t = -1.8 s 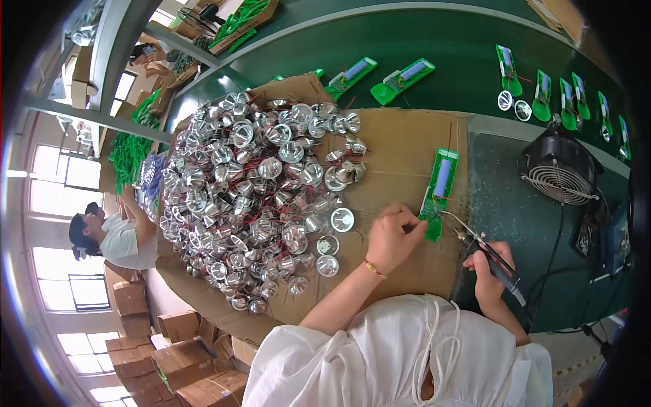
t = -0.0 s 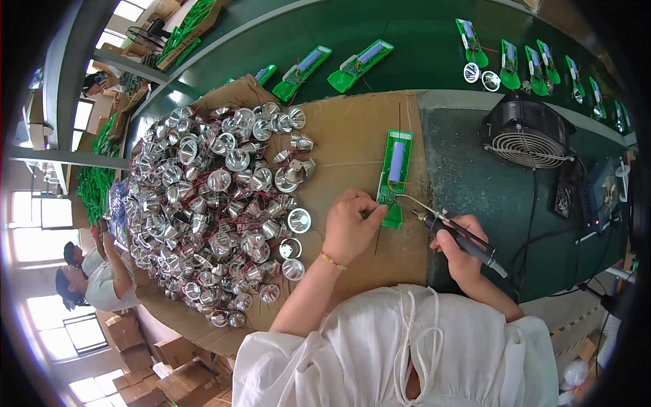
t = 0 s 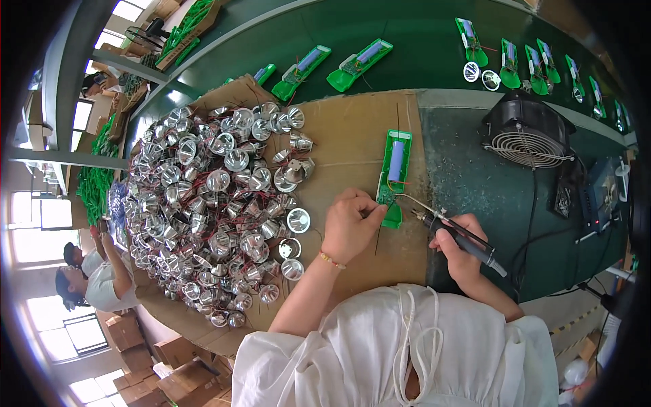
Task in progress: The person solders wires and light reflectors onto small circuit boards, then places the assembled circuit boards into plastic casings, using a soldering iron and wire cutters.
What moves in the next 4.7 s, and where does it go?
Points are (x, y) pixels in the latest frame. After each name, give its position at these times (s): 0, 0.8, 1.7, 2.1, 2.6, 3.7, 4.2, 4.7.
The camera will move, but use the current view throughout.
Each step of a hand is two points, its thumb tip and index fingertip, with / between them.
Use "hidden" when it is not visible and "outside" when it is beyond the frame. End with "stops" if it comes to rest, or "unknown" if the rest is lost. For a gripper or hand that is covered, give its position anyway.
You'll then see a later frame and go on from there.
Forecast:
soldering iron: (463, 240) (464, 234) (483, 231) (485, 222) (490, 222) hidden (485, 235) (480, 246)
green casing with battery: (394, 178) (394, 175) (446, 47) stops
green casing with battery: (360, 65) (360, 65) (360, 65) (385, 69) (388, 176) stops
silver light reflector: hidden hidden hidden hidden hidden (339, 217) (360, 220) hidden
left hand: (382, 208)/(377, 209) (382, 210)/(378, 211) (407, 56)/(399, 51) (382, 93)/(375, 67) (318, 160)/(297, 135) (325, 211)/(325, 203) (335, 245)/(346, 227) (371, 213)/(368, 211)
right hand: (440, 230)/(446, 225) (442, 225)/(447, 220) (465, 220)/(470, 217) (473, 214)/(475, 212) (477, 210)/(479, 208) unknown

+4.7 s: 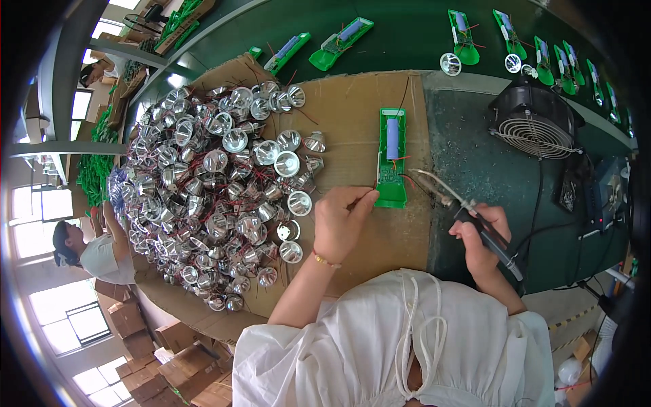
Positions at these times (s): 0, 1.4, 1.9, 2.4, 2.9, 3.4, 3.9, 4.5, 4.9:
soldering iron: (484, 234) (469, 226) (465, 217) (500, 215) (504, 209) (503, 205) (506, 198) (503, 197) (499, 203)
green casing with battery: (392, 158) (392, 158) (392, 158) (394, 158) (393, 160) (395, 157) (399, 127) (400, 99) (419, 68)
silver light reflector: hidden hidden hidden hidden (368, 227) (372, 225) (379, 190) hidden hidden
left hand: (372, 195)/(369, 193) (381, 187)/(376, 192) (382, 186)/(376, 190) (386, 181)/(380, 187) (385, 181)/(378, 179) (386, 185)/(381, 190) (387, 147)/(381, 154) (389, 120)/(387, 125) (407, 88)/(407, 90)
right hand: (463, 223)/(471, 213) (446, 211)/(452, 208) (445, 206)/(450, 204) (488, 201)/(488, 196) (492, 193)/(491, 190) (492, 190)/(491, 189) (496, 186)/(493, 187) (492, 188)/(490, 188) (489, 192)/(487, 192)

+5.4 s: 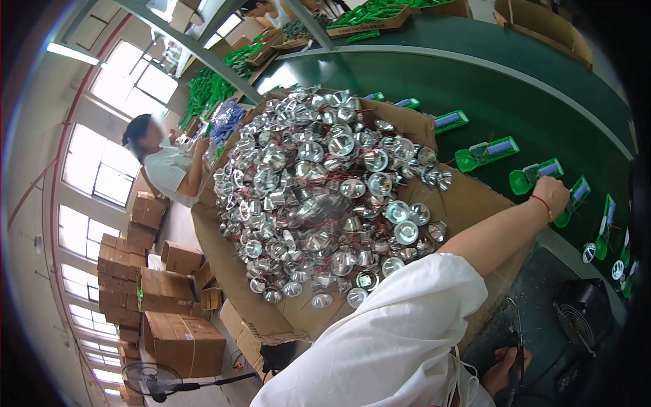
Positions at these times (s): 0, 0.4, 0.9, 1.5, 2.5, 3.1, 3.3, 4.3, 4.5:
soldering iron: (517, 356) (503, 362) (508, 359) (523, 383) (479, 365) (482, 363) (480, 362) (488, 368) (491, 371)
green casing with battery: (572, 200) (583, 221) stops
green casing with battery: (535, 176) (549, 175) (482, 282) (473, 281) stops
silver light reflector: hidden hidden (436, 231) (436, 242) hidden hidden hidden (426, 323) (426, 323)
left hand: (557, 199)/(554, 201) (522, 192)/(528, 165) (462, 309)/(467, 277) (421, 234)/(421, 232) (446, 298)/(444, 294) (449, 296)/(445, 293) (448, 295)/(445, 293) (447, 295)/(443, 292) (420, 299)/(418, 293)
right hand: (516, 347)/(515, 345) (498, 348)/(504, 346) (508, 342)/(511, 340) (528, 366)/(530, 362) (469, 347)/(478, 344) (474, 345)/(480, 343) (471, 345)/(478, 343) (483, 350)/(489, 347) (486, 352)/(492, 349)

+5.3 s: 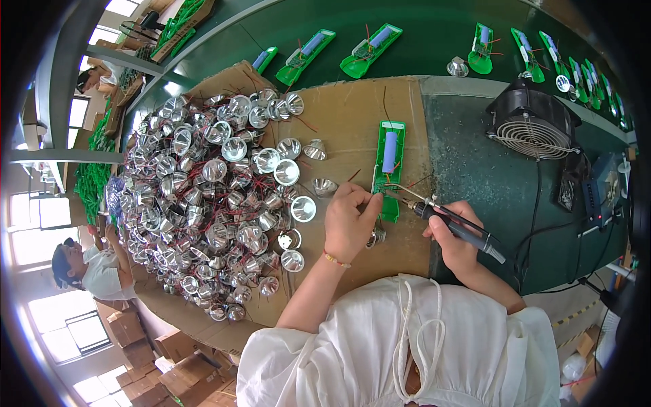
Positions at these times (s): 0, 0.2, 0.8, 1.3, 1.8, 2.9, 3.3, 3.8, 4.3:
soldering iron: (460, 228) (460, 227) (486, 229) (499, 221) (499, 223) (496, 220) (498, 223) (465, 249) hidden
green casing with battery: (388, 170) (388, 170) (397, 173) (388, 168) (382, 132) (457, 45) stops
silver light reflector: (375, 237) (375, 237) (382, 238) (378, 233) hidden (435, 68) stops
left hand: (378, 196)/(372, 200) (378, 197)/(373, 202) (384, 200)/(379, 202) (371, 198)/(364, 206) (350, 165)/(347, 166) (358, 163)/(347, 138) (295, 122)/(291, 117) (367, 222)/(363, 223) (371, 216)/(366, 217)
right hand: (432, 217)/(438, 214) (433, 217)/(439, 216) (473, 220)/(476, 214) (485, 204)/(487, 203) (482, 207)/(484, 205) (478, 202)/(480, 199) (479, 204)/(481, 201) (441, 240)/(448, 233) unknown

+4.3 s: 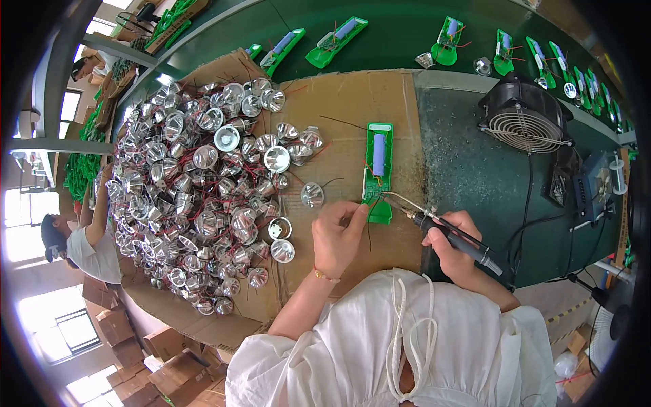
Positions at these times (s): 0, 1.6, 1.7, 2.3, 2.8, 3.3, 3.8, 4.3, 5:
soldering iron: hidden (456, 228) (457, 228) (478, 223) (480, 221) (484, 217) (484, 228) (462, 223) (466, 223)
green casing with battery: (377, 173) (377, 173) (377, 173) (380, 168) (441, 31) stops
green casing with battery: (337, 42) (337, 42) (337, 42) (337, 42) (368, 30) (382, 156) stops
silver light reflector: hidden hidden hidden (371, 228) (421, 53) stops
left hand: (363, 206)/(358, 207) (363, 202)/(358, 208) (363, 203)/(358, 208) (364, 207)/(358, 208) (364, 45)/(343, 28) (364, 176)/(335, 154) (329, 177)/(326, 177) (370, 180)/(362, 183) (371, 179)/(363, 185)

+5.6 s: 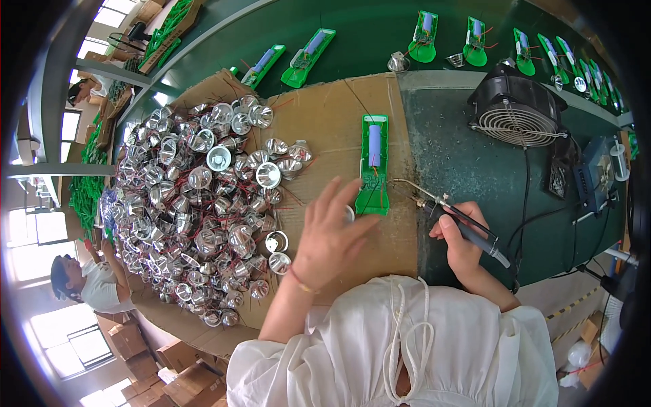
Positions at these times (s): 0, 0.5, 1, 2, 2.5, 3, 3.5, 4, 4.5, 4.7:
soldering iron: (470, 230) (467, 230) (457, 230) (471, 227) (482, 218) (480, 214) (476, 218) (474, 226) (472, 231) (457, 234)
green casing with battery: (373, 165) (373, 165) (373, 165) (377, 162) (391, 53) (398, 38) stops
green casing with battery: (308, 57) (308, 57) (308, 57) (308, 57) (308, 57) (352, 81) (369, 167) stops
silver light reflector: (348, 215) hidden hidden hidden (373, 92) (374, 65) stops
left hand: (365, 234)/(370, 219) (375, 223)/(370, 218) (365, 197)/(362, 197) (369, 193)/(362, 193) (379, 73)/(369, 69) (361, 114)/(347, 87) (272, 182)/(262, 159) (301, 180)/(298, 172) (328, 185)/(324, 184) (354, 201)/(351, 204)
right hand: (443, 216)/(447, 213) (440, 216)/(445, 212) (429, 218)/(436, 212) (447, 211)/(453, 208) (459, 199)/(461, 198) (461, 197)/(462, 195) (457, 199)/(458, 198) (450, 208)/(454, 206) (448, 215)/(453, 211) (429, 224)/(436, 216)

